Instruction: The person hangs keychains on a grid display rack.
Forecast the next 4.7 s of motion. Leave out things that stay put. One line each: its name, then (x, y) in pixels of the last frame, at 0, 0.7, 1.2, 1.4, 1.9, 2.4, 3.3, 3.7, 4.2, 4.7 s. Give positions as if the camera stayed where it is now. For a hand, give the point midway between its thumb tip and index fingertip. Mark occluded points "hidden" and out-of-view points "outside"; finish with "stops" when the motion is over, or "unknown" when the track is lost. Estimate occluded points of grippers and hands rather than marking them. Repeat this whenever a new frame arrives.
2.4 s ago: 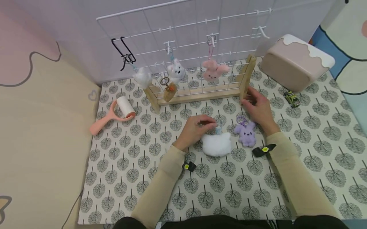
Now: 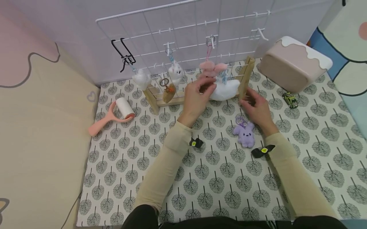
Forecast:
purple bunny plush keychain: (245, 135) (245, 135) (245, 135) (245, 135) (245, 135) (246, 135) (239, 120) (241, 107) (252, 85) (256, 67)
left hand: (215, 83) (220, 106) (236, 115) (239, 116) (240, 118) (238, 121) (240, 113) (242, 95) (255, 62) (263, 40)

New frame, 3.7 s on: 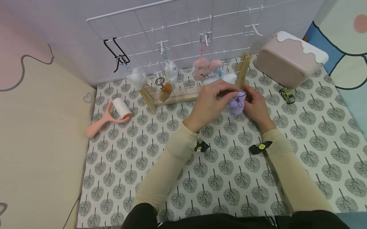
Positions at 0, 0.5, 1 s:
purple bunny plush keychain: (237, 104) (247, 82) (250, 63)
left hand: (237, 92) (250, 59) (256, 36)

